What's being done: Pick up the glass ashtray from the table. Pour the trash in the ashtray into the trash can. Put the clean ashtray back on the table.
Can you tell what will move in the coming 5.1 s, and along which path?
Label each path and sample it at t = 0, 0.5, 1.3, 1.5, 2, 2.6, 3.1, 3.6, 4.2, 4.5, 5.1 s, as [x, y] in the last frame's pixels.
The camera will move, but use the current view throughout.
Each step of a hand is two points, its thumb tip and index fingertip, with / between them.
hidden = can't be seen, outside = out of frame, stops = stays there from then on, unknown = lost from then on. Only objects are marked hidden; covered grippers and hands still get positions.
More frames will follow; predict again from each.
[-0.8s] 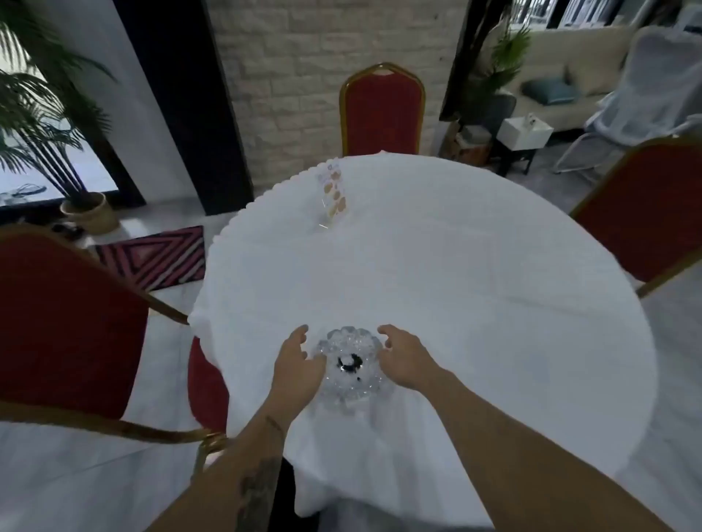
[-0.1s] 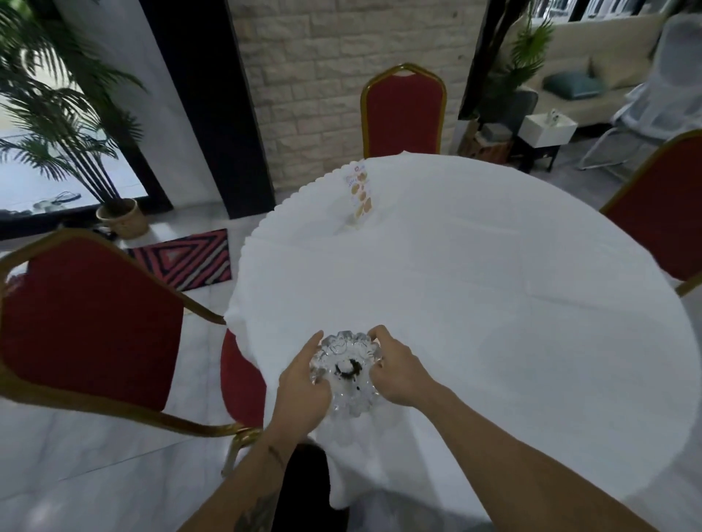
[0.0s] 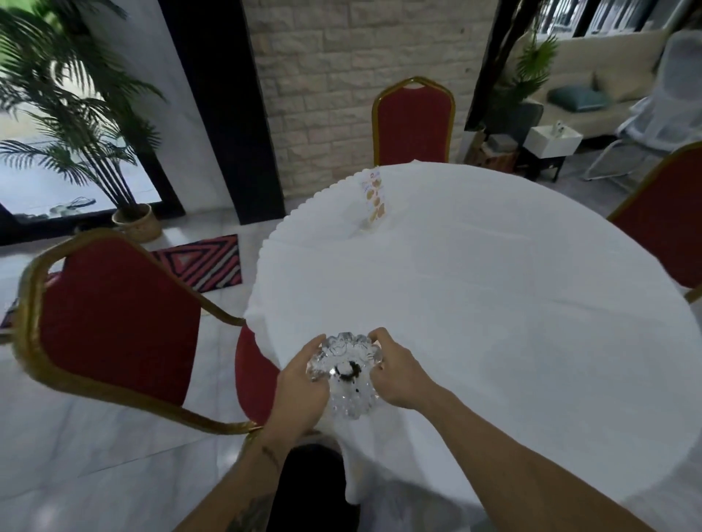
glass ashtray: [347, 372] [205, 483] [273, 501] [287, 492] [297, 499] [293, 506] [293, 502] [290, 499] [290, 498] [291, 501] [284, 495]
dark trash scraps: [347, 372] [207, 488] [272, 504] [285, 494] hidden hidden hidden hidden hidden hidden hidden
left hand: [321, 380]/[328, 337] [185, 483]/[189, 440] [253, 496]/[265, 464] [267, 493]/[278, 461] [281, 507]/[296, 481] [273, 518]/[290, 500] [273, 510]/[284, 493] [268, 501]/[285, 487] [268, 499]/[285, 489] [265, 502]/[285, 490] [267, 484]/[270, 464]
right hand: [379, 368]/[367, 343] [249, 479]/[228, 416] [300, 497]/[283, 466] [310, 491]/[292, 460] [317, 506]/[303, 484] [308, 515]/[302, 486] [318, 513]/[298, 487] [314, 508]/[296, 485] [313, 504]/[297, 487] [312, 508]/[296, 487] [303, 496]/[296, 469]

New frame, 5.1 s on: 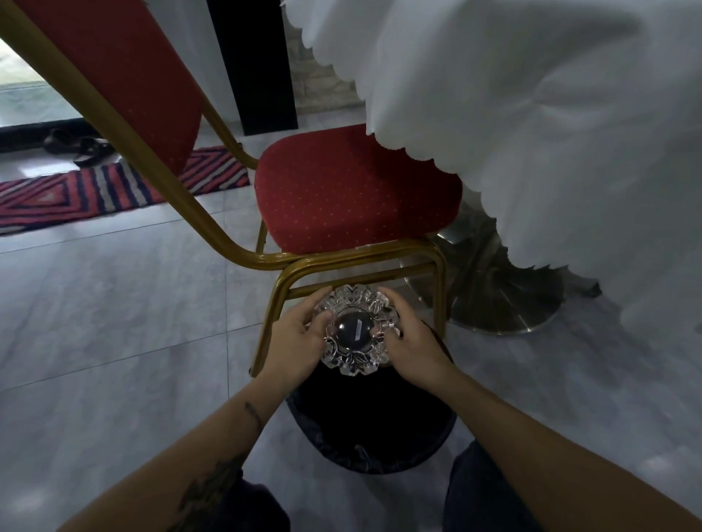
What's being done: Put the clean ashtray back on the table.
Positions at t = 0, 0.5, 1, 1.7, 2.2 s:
glass ashtray: [355, 329] [311, 237] outside outside outside
left hand: [327, 310]/[329, 284] [254, 200]/[266, 174] unknown
right hand: [387, 328]/[374, 287] [366, 238]/[348, 179] outside outside outside

